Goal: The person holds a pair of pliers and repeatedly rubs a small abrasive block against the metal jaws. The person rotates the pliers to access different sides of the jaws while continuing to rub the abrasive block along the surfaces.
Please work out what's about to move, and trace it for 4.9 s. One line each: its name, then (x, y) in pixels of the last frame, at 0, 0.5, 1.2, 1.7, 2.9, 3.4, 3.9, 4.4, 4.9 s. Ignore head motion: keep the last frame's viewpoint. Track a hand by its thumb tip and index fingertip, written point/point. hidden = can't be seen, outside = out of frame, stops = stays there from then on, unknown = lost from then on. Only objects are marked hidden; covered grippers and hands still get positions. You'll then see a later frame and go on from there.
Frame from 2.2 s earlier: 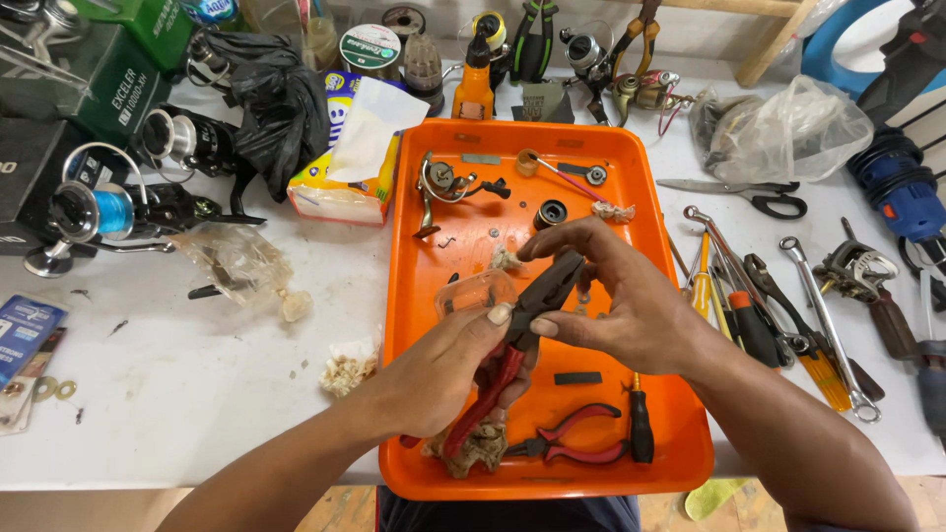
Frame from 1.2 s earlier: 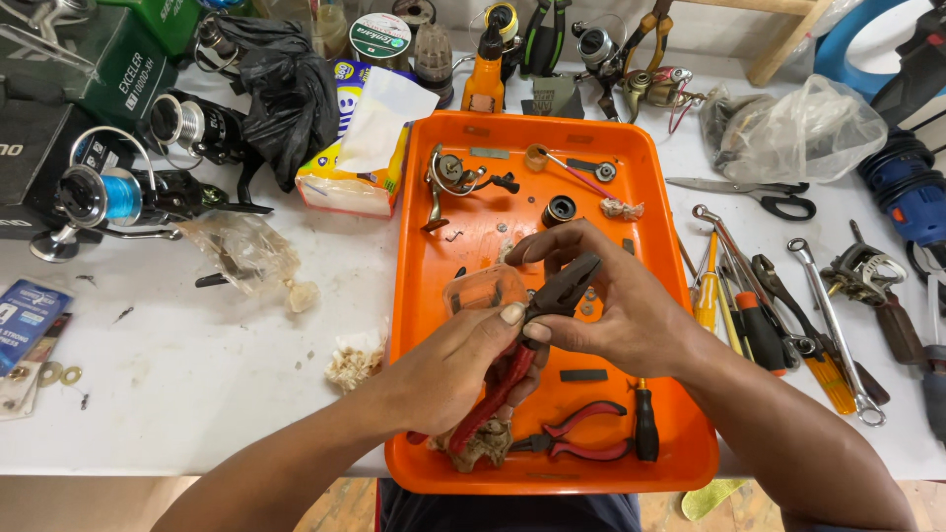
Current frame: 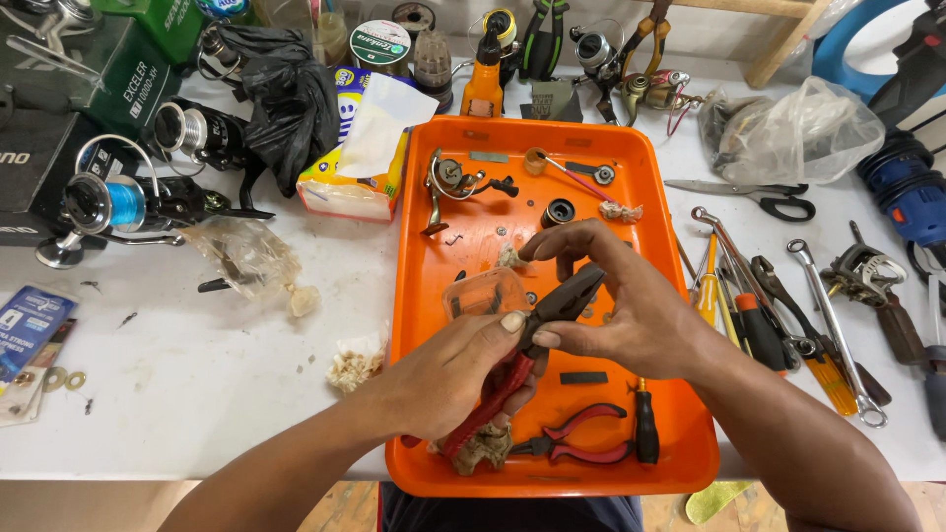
red-handled combination pliers: (523, 350) (525, 349) (518, 344) (519, 345) (521, 331) (517, 330) (524, 336) (524, 337) (526, 345)
small gray abrasive strip: (532, 330) (533, 328) (530, 324) (528, 324) (528, 307) (523, 306) (533, 311) (529, 312) (533, 320)
left hand: (525, 309)/(522, 384) (526, 310)/(529, 381) (514, 301)/(523, 381) (520, 305)/(524, 378) (511, 295)/(529, 373) (509, 288)/(530, 367) (516, 295)/(532, 372) (518, 293)/(535, 368) (527, 305)/(526, 375)
right hand: (540, 335)/(541, 260) (531, 331)/(527, 269) (543, 325)/(543, 259) (531, 330)/(531, 263) (558, 306)/(543, 292) (534, 321)/(530, 298) (543, 305)/(547, 294) (532, 309)/(547, 303) (537, 320)/(541, 284)

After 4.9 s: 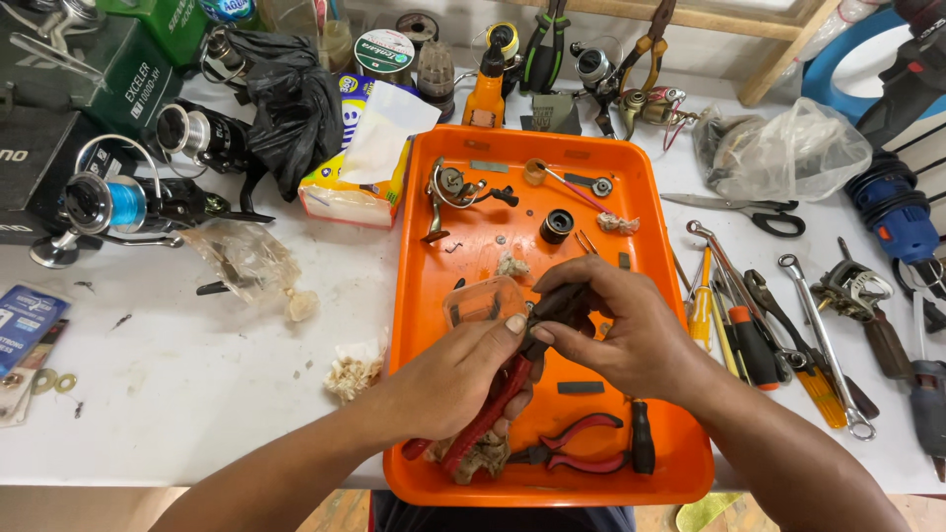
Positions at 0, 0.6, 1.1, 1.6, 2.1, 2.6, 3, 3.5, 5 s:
left hand: (527, 315)/(525, 385) (527, 306)/(530, 383) (516, 314)/(521, 390) (524, 312)/(526, 385) (514, 314)/(526, 386) (516, 312)/(520, 389) (509, 312)/(520, 388) (515, 311)/(520, 385) (509, 300)/(521, 378)
right hand: (536, 330)/(540, 294) (535, 330)/(542, 295) (548, 336)/(541, 302) (534, 335)/(543, 302) (543, 335)/(537, 298) (534, 333)/(538, 303) (546, 335)/(537, 298) (530, 329)/(537, 299) (560, 322)/(542, 254)

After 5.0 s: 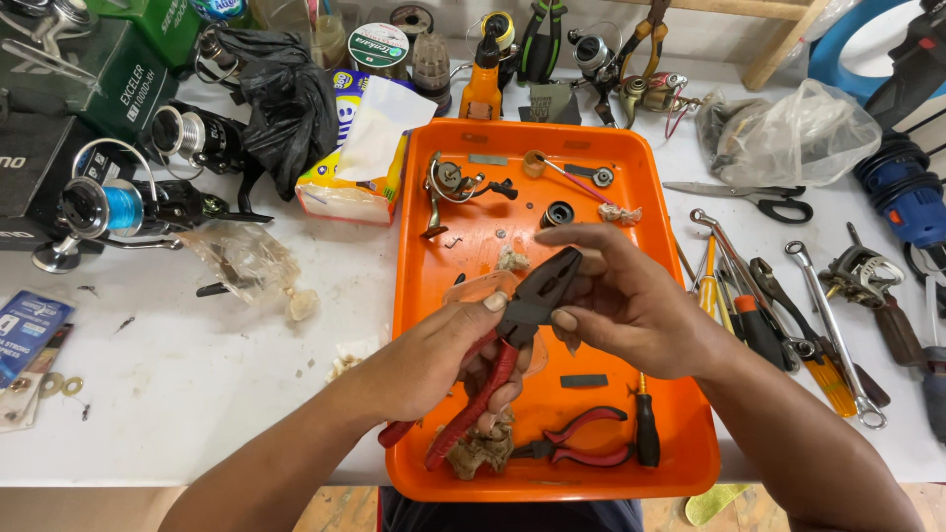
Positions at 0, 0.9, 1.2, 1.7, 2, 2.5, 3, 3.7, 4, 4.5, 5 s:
red-handled combination pliers: (510, 337) (445, 278) (437, 277) (434, 278) (436, 282) (440, 282) (485, 308) (504, 321) (507, 321) (510, 323) (513, 332)
small gray abrasive strip: (529, 313) (459, 252) (452, 250) (451, 252) (453, 256) (457, 256) (499, 284) (511, 292) (514, 294) (515, 295) (518, 305)
left hand: (507, 293)/(521, 372) (425, 241)/(466, 314) (415, 239)/(459, 309) (412, 239)/(457, 312) (418, 243)/(443, 322) (423, 243)/(457, 318) (478, 270)/(483, 356) (500, 279)/(514, 336) (503, 276)/(518, 330) (502, 279)/(535, 328) (505, 289)/(528, 364)
right hand: (560, 315)/(541, 246) (519, 320)/(511, 316) (513, 326)/(502, 333) (536, 323)/(516, 323) (491, 321)/(511, 337) (488, 340)/(508, 328) (524, 282)/(539, 281) (530, 292)/(568, 282) (531, 295)/(561, 254) (531, 295)/(543, 255) (528, 311)/(540, 275)

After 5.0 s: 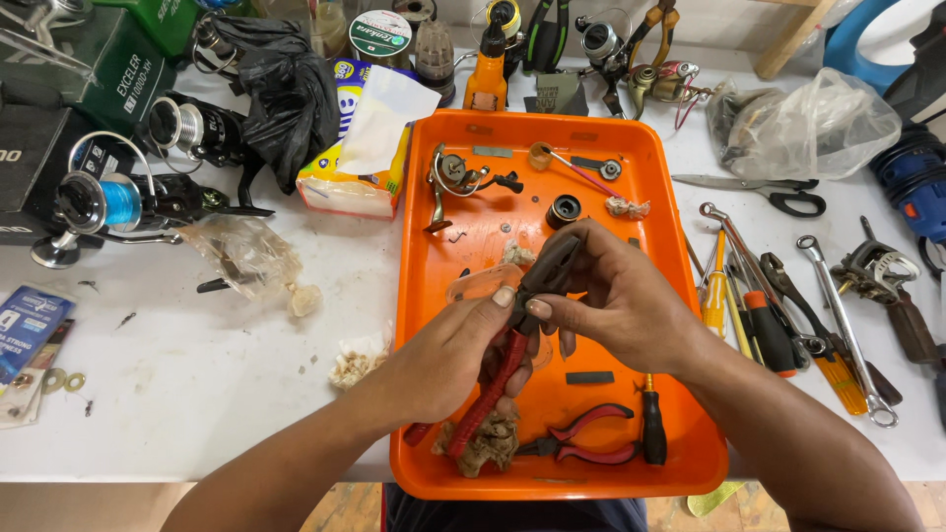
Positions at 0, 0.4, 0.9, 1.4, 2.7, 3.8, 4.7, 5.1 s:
left hand: (510, 286)/(532, 362) (511, 294)/(542, 368) (518, 292)/(534, 372) (520, 289)/(527, 380) (521, 290)/(528, 377) (522, 291)/(536, 373) (520, 291)/(536, 386) (522, 293)/(531, 386)

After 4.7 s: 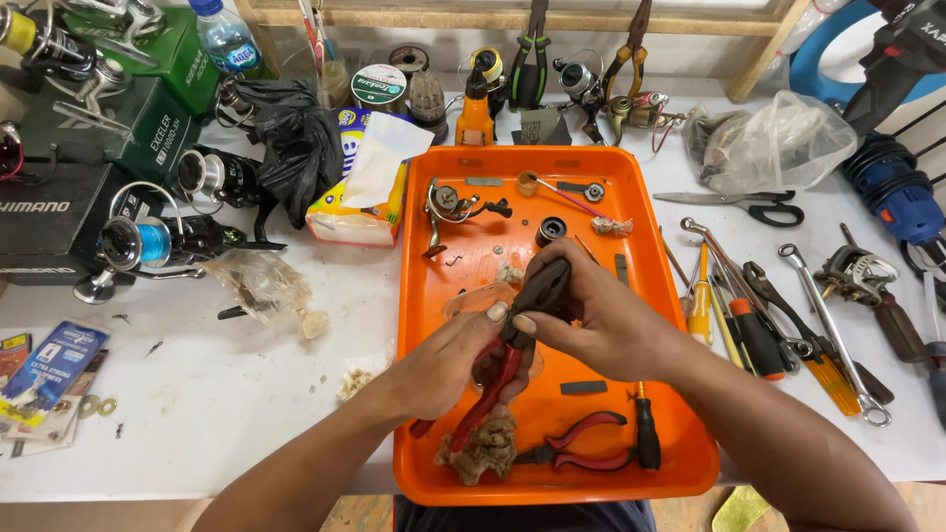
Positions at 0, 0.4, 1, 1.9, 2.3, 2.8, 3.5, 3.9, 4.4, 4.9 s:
right hand: (528, 320)/(523, 283) (520, 327)/(517, 287) (517, 336)/(517, 293) (519, 330)/(521, 297) (532, 326)/(522, 300) (511, 324)/(520, 289) (519, 328)/(529, 266) (522, 327)/(531, 254) (519, 322)/(525, 235) (509, 328)/(509, 257)

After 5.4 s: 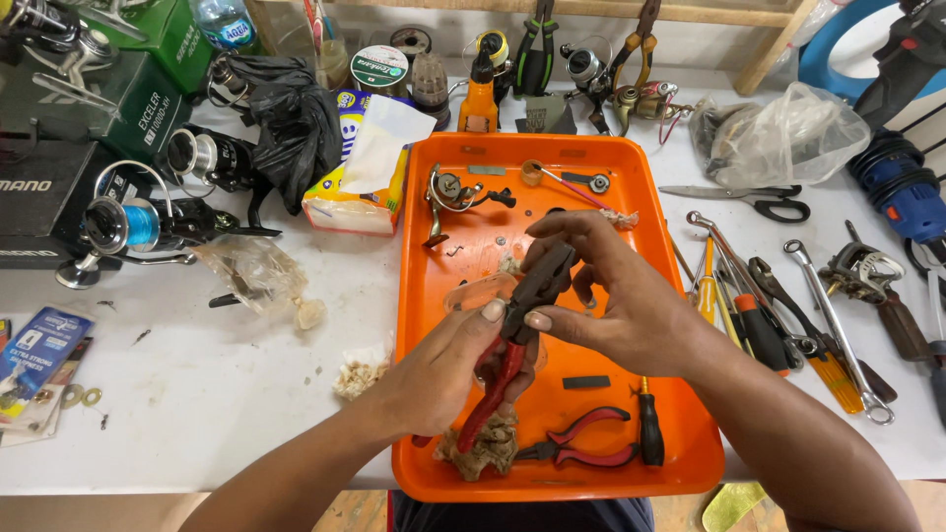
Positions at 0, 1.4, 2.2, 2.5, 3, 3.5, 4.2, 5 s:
right hand: (532, 312)/(536, 239) (530, 312)/(524, 244) (517, 324)/(512, 257) (516, 323)/(512, 256) (528, 321)/(524, 255) (528, 316)/(524, 254) (517, 320)/(513, 264) (528, 311)/(525, 250)

